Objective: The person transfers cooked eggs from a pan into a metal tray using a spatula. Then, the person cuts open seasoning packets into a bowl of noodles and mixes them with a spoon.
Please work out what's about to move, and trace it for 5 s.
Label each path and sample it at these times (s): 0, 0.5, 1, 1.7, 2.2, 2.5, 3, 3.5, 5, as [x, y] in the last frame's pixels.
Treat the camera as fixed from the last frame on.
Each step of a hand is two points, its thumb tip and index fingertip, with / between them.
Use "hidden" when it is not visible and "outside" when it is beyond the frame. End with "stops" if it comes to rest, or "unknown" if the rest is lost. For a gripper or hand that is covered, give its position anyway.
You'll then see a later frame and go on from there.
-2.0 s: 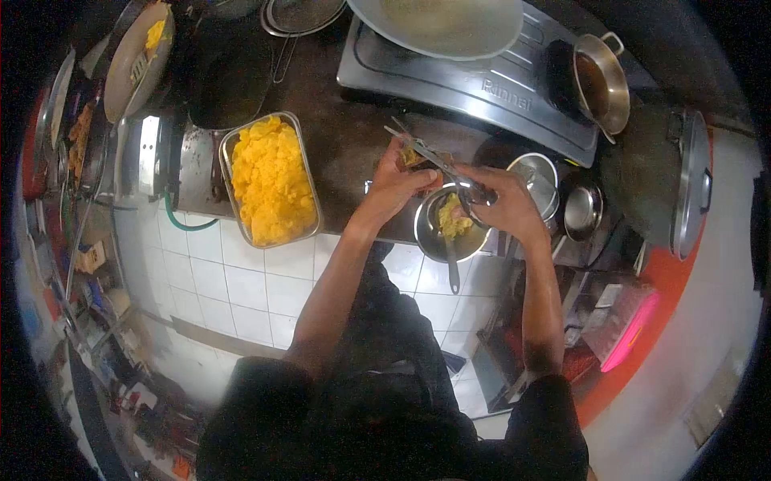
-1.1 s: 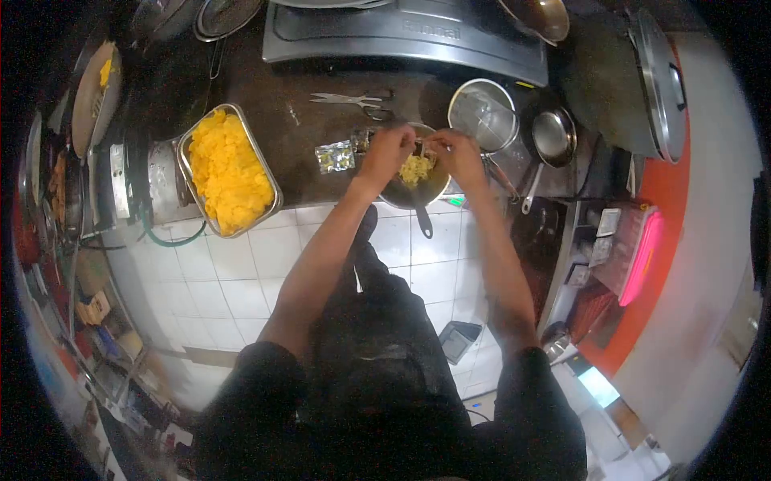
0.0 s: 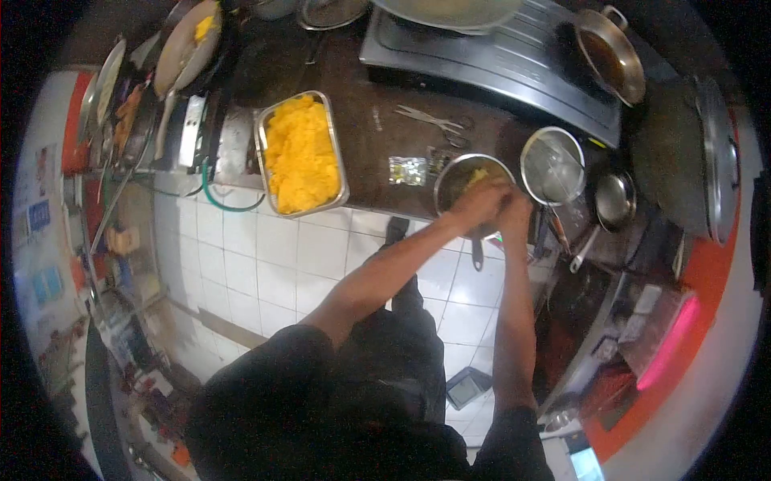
metal scissors with black handles: [437, 121] [437, 121] [437, 121] [437, 121] [437, 121] [437, 121] [438, 121] [448, 114] [528, 168]
silver foil seasoning packet: [407, 171] [407, 171] [407, 171] [407, 171] [407, 171] [412, 166] [394, 171] [409, 170] [460, 148]
left hand: [499, 202]/[510, 193] [497, 193]/[510, 186] [432, 256]/[433, 254] [463, 384]/[461, 381] [390, 221]/[386, 210] [410, 178]/[407, 157] [392, 167]/[390, 164] [409, 177]/[401, 173] [472, 157]/[462, 139]
right hand: [499, 193]/[503, 187] [501, 186]/[502, 184] [517, 196]/[516, 192] [545, 452]/[546, 451] [494, 359]/[497, 351] [521, 210]/[524, 197] [464, 144]/[459, 114] [464, 133]/[454, 105] [557, 221]/[554, 170]

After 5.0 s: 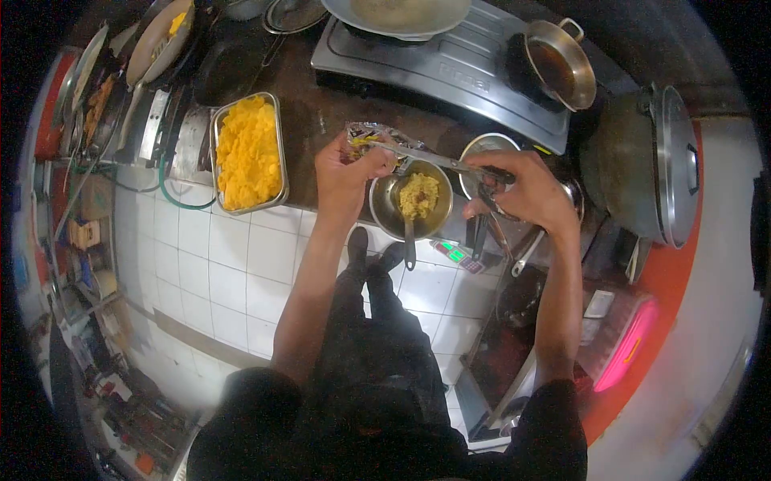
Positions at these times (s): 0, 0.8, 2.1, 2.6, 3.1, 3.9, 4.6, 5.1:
metal scissors with black handles: [448, 164] [407, 133] [388, 126] stops
silver foil seasoning packet: [378, 143] [353, 116] [413, 163] [436, 185] [434, 185] [319, 122] [300, 126] [300, 126]
dark sauce packet: [378, 162] [378, 162] [378, 162] [378, 162] [378, 162] [378, 162] [355, 137] [358, 144]
left hand: [386, 151]/[379, 134] [359, 123]/[353, 110] [410, 169]/[406, 155] [427, 186]/[431, 174] [427, 186]/[428, 173] [328, 139]/[322, 137] [361, 152]/[351, 146] [383, 211]/[377, 210]
right hand: [472, 212]/[472, 164] [421, 158]/[420, 123] [426, 172]/[431, 167] [444, 194]/[446, 187] [446, 195]/[447, 190] [408, 137]/[412, 128] [429, 143]/[434, 139] [430, 234]/[433, 228]

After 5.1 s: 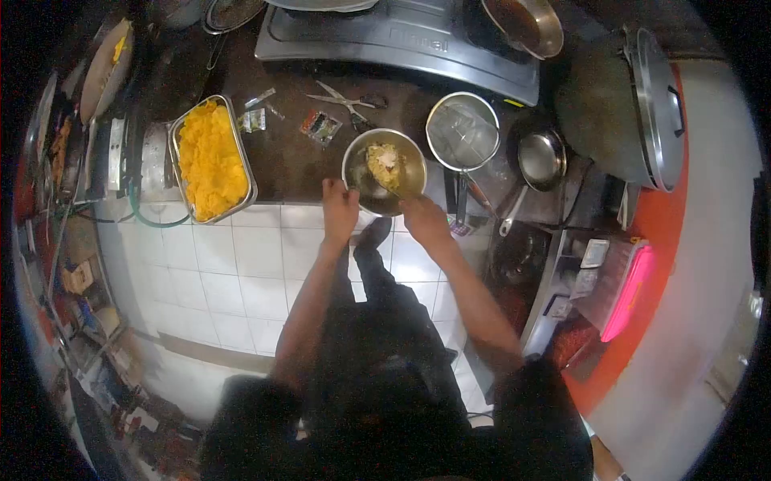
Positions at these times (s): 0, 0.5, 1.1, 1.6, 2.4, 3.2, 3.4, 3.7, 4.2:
steel bowl of noodles: [384, 172] [366, 178] [415, 312] [435, 449] outside [515, 474] [532, 473] [560, 455] [595, 438]
metal serving spoon: [393, 198] [395, 201] [427, 361] [420, 475] outside outside [534, 480] [559, 466] [597, 442]
left hand: [354, 191]/[348, 191] [334, 194]/[329, 203] [378, 317]/[367, 316] [428, 458]/[420, 451] outside [524, 475]/[523, 473] [541, 473]/[540, 471] [568, 455]/[567, 454] [601, 437]/[600, 436]
right hand: [406, 207]/[408, 201] [413, 218]/[411, 214] [439, 395]/[446, 377] outside outside outside outside [558, 470]/[558, 468] [592, 448]/[592, 447]

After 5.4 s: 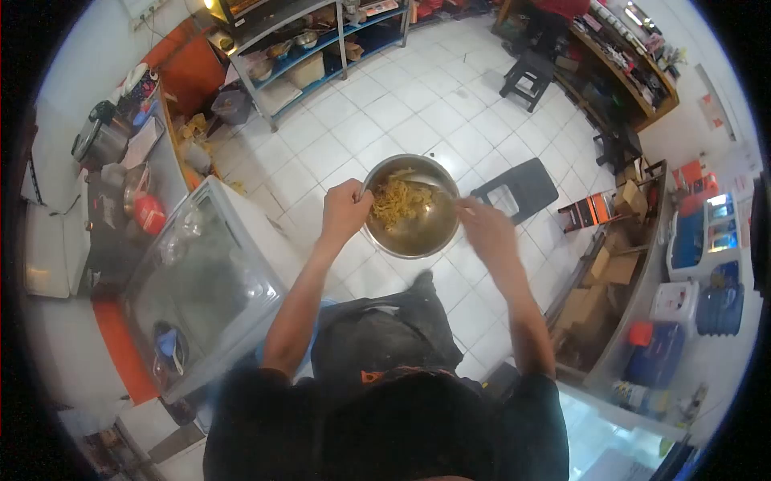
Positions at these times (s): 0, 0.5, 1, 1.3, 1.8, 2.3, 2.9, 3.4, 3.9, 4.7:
steel bowl of noodles: [411, 206] [384, 73] [318, 32] [305, 14] outside outside outside outside outside [255, 14]
metal serving spoon: [443, 190] [418, 68] [341, 17] [308, 2] outside outside outside outside outside outside
left hand: [364, 190]/[353, 200] [355, 73]/[348, 81] [296, 38]/[292, 45] [279, 21]/[276, 27] outside/[284, 0] outside outside outside outside [246, 20]/[246, 23]
right hand: [457, 213]/[458, 208] [430, 72]/[428, 71] [352, 20]/[355, 22] [325, 2]/[326, 2] outside outside outside outside outside outside

